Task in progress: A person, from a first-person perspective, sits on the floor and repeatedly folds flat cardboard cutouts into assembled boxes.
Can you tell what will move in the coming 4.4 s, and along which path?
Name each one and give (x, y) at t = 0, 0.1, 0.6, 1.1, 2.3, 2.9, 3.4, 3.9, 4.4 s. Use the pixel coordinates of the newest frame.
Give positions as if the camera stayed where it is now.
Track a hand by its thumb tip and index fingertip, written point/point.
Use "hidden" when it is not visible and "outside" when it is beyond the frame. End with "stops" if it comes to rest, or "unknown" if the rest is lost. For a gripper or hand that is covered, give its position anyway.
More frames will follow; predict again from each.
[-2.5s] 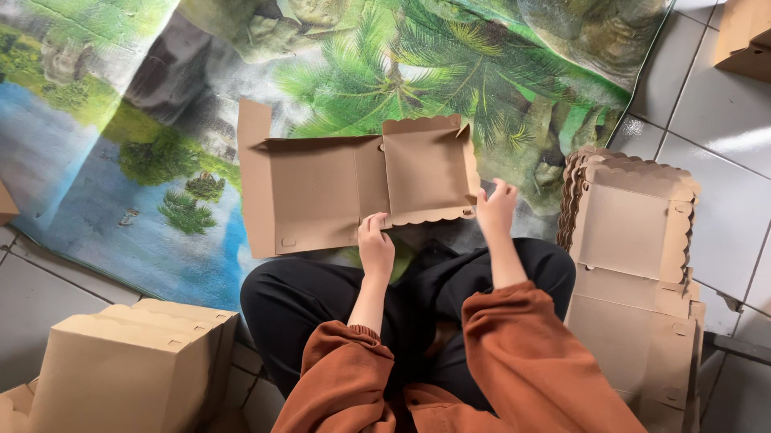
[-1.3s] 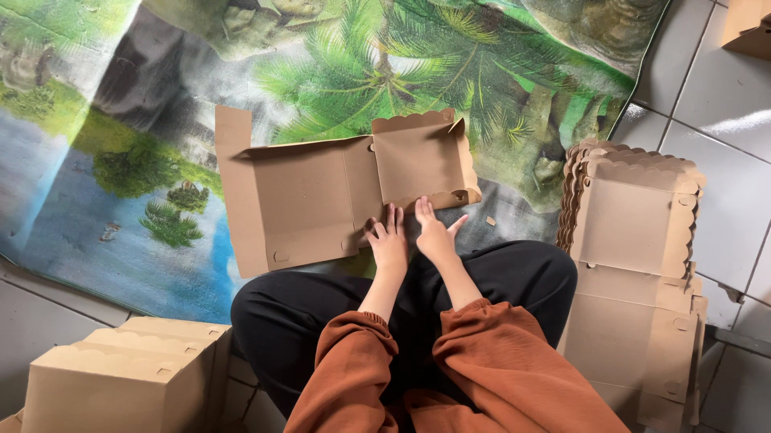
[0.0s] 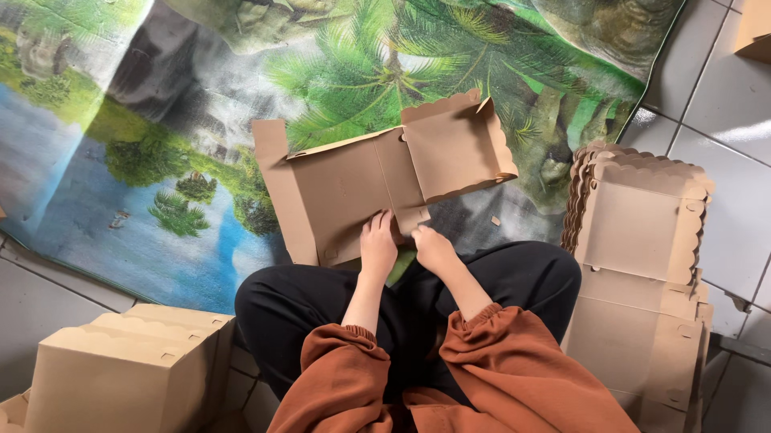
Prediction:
brown cardboard box cutout with scalloped lid: (381, 176) (380, 177) (378, 175) (390, 171) (425, 153) (425, 152) (425, 153) (430, 153) (405, 140)
left hand: (384, 235)/(387, 211) (382, 234)/(386, 208) (386, 228)/(395, 206) (396, 238)/(405, 207) (374, 252)/(363, 215) (381, 250)/(378, 211) (379, 239)/(374, 208) (401, 237)/(399, 238) (413, 254)/(417, 225)
right hand: (429, 248)/(414, 239) (428, 238)/(411, 216) (418, 235)/(400, 204) (430, 224)/(419, 194) (412, 245)/(391, 206) (414, 231)/(394, 203) (441, 215)/(434, 187) (393, 228)/(420, 217) (425, 225)/(425, 224)

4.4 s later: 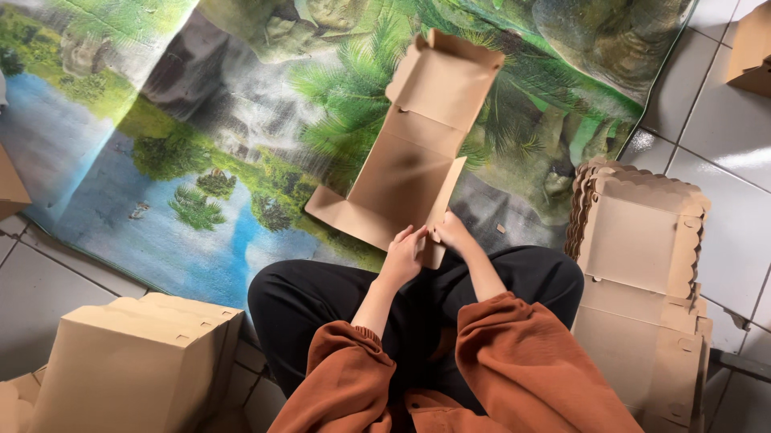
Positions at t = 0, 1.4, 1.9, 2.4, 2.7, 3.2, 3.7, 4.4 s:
left hand: (420, 256)/(425, 228) (362, 237)/(355, 230) (391, 257)/(385, 246) (393, 259)/(386, 252) (395, 259)/(388, 253) (361, 242)/(357, 235) (380, 228)/(372, 231) (401, 231)/(396, 232)
right hand: (433, 228)/(432, 227) (430, 242)/(416, 229) (429, 226)/(423, 215) (405, 248)/(378, 227) (406, 254)/(378, 233) (387, 273)/(382, 237) (393, 266)/(390, 257) (420, 230)/(422, 228)

